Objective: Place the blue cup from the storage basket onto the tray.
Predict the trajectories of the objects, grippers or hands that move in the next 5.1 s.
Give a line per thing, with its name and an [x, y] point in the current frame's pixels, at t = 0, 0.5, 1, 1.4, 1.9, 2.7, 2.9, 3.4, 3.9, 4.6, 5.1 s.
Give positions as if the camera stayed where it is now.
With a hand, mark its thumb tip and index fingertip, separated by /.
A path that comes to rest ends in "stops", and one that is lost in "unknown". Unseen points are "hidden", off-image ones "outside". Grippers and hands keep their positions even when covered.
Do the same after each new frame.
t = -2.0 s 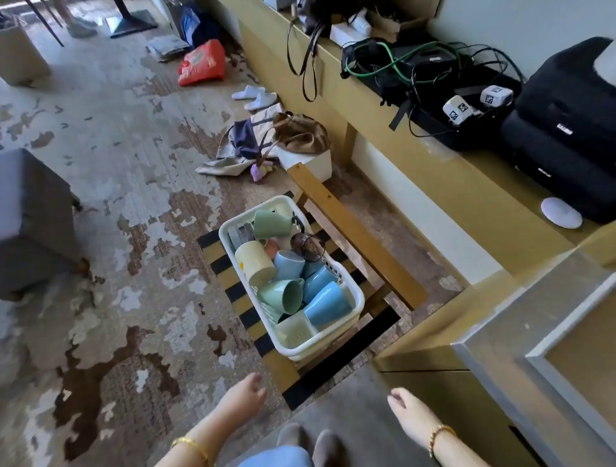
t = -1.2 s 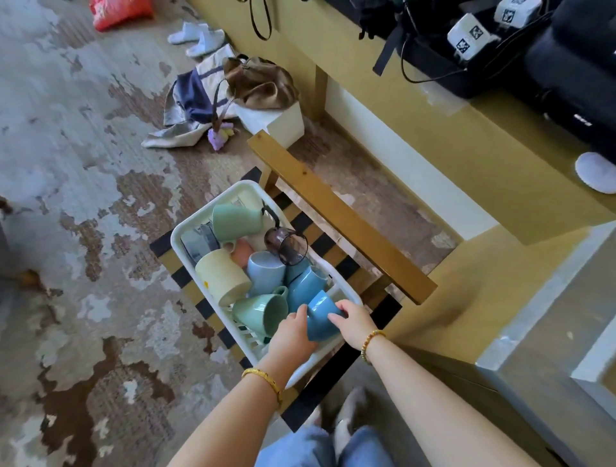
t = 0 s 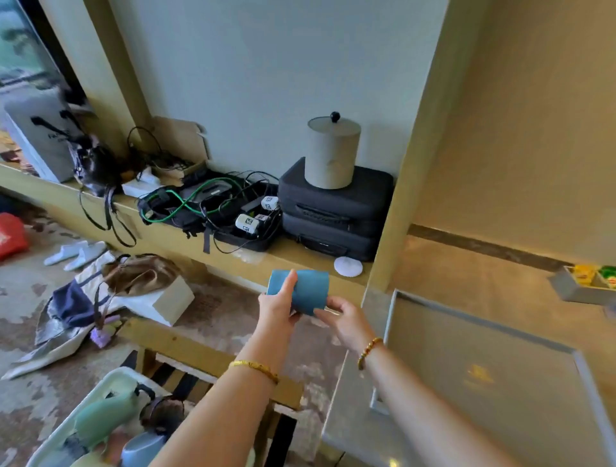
blue ceramic mug: [299, 291] [413, 304] [423, 324] [417, 316] [414, 313] stops
light green ceramic mug: outside outside outside outside outside outside outside outside outside outside [130, 440]
left hand: [297, 272]/[287, 288] [427, 300]/[408, 278] [436, 327]/[439, 300] [423, 312]/[429, 288] [423, 307]/[426, 282] [354, 293]/[351, 282] [295, 317]/[293, 309] [151, 450]/[149, 437] outside outside [94, 458]/[108, 449]
right hand: [312, 310]/[309, 302] [441, 298]/[434, 289] [448, 323]/[437, 318] [435, 318]/[437, 322] [433, 315]/[435, 316] [392, 292]/[383, 286] [329, 315]/[319, 310] [192, 425]/[190, 409] outside outside [150, 428]/[135, 412]

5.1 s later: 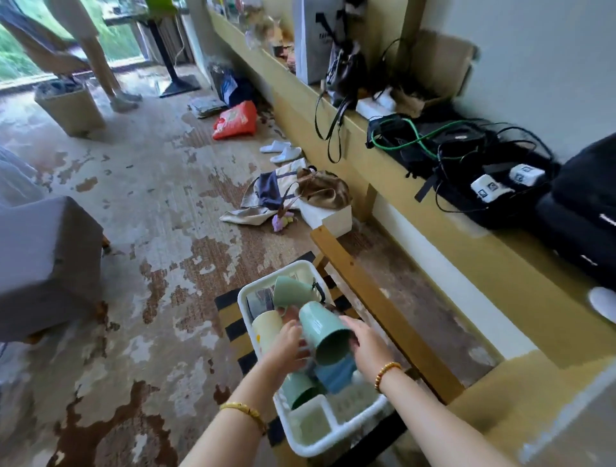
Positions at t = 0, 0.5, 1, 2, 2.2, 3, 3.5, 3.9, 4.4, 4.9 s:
light green ceramic mug: [324, 332] [485, 301] outside outside outside outside outside outside outside outside
left hand: [304, 329]/[310, 328] [509, 278]/[459, 285] outside outside outside outside outside outside outside [408, 355]/[407, 348]
right hand: [347, 336]/[337, 314] [520, 311]/[511, 279] outside outside outside outside outside outside outside [452, 347]/[444, 349]

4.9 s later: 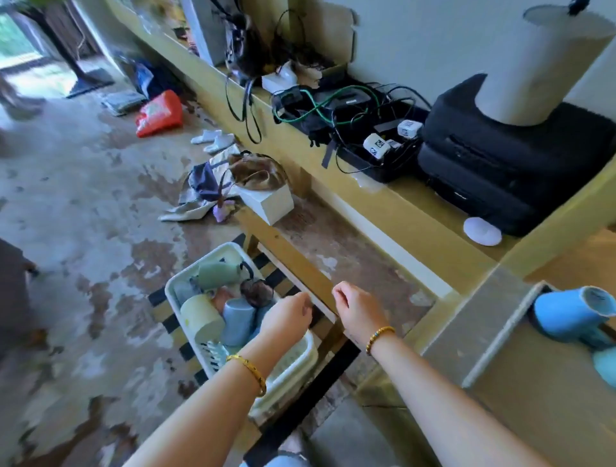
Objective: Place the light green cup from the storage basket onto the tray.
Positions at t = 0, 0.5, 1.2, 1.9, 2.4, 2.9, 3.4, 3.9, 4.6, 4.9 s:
blue ceramic mug: [269, 333] [269, 333] [269, 334] [259, 326] [243, 287] [328, 241] [594, 323] outside outside outside
left hand: [306, 304]/[309, 299] [242, 341]/[242, 334] [258, 343]/[253, 337] [257, 338]/[235, 325] [251, 306]/[227, 269] [350, 248]/[324, 218] outside/[600, 299] outside outside outside
right hand: [338, 288]/[334, 292] [268, 323]/[271, 311] [285, 329]/[274, 309] [260, 330]/[263, 309] [237, 284]/[244, 269] [357, 257]/[347, 245] outside/[614, 349] outside outside outside

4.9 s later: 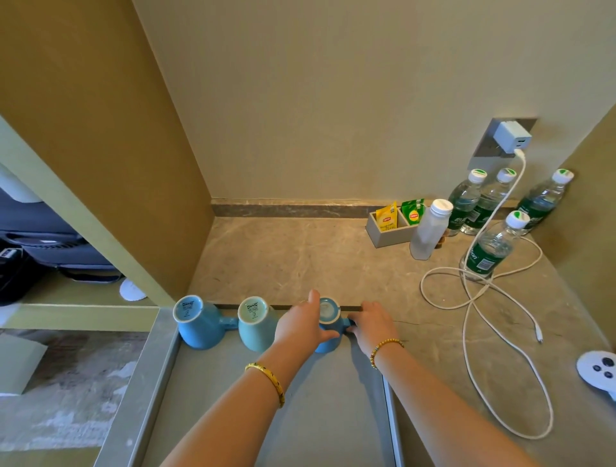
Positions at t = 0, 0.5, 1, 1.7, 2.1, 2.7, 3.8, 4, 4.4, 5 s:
left hand: [336, 331]/[314, 304] [333, 334]/[313, 309] [288, 302]/[287, 282] outside outside outside outside outside outside outside
right hand: [346, 322]/[352, 320] [350, 325]/[352, 325] [352, 298]/[344, 285] outside outside outside outside outside outside outside

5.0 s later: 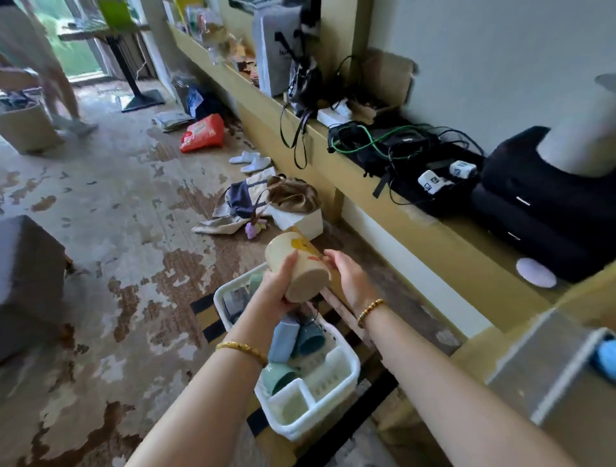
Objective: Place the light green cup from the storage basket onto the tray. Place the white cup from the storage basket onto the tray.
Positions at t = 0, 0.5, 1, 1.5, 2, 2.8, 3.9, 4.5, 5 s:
cream white mug: [297, 266] [495, 301] outside outside outside outside stops
left hand: [297, 249]/[291, 268] [500, 276]/[490, 299] outside outside outside outside outside/[606, 334] [388, 305]/[388, 296] [278, 334]/[274, 324]
right hand: [337, 256]/[322, 254] [535, 335]/[528, 310] outside outside outside outside outside [440, 325]/[429, 308] [320, 330]/[319, 318]

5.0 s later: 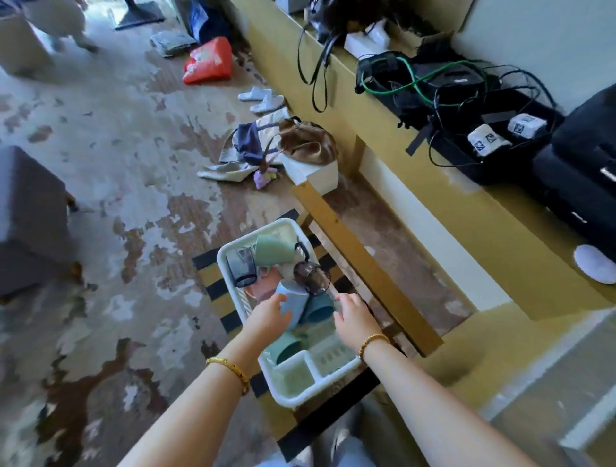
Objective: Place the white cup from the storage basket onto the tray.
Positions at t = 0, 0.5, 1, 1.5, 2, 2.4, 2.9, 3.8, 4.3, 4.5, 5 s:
pale blue tall mug: [291, 302] [291, 299] [295, 298] [289, 301] [277, 306] [283, 311] [281, 310] [409, 265] outside outside outside
brown transparent cup: [312, 277] [309, 275] [308, 276] [315, 281] [334, 339] [324, 351] [323, 354] [356, 377] hidden hidden hidden
left hand: [288, 309]/[283, 295] [293, 308]/[272, 280] [307, 306]/[276, 274] [301, 304]/[271, 274] [292, 301]/[256, 274] [298, 306]/[260, 281] [295, 304]/[260, 278] [442, 281]/[425, 219] outside outside outside
right hand: [336, 309]/[335, 295] [322, 288]/[323, 262] [320, 271]/[316, 259] [326, 272]/[323, 263] [346, 327]/[336, 326] [335, 338]/[330, 335] [328, 343]/[323, 336] [454, 270]/[441, 247] outside outside outside

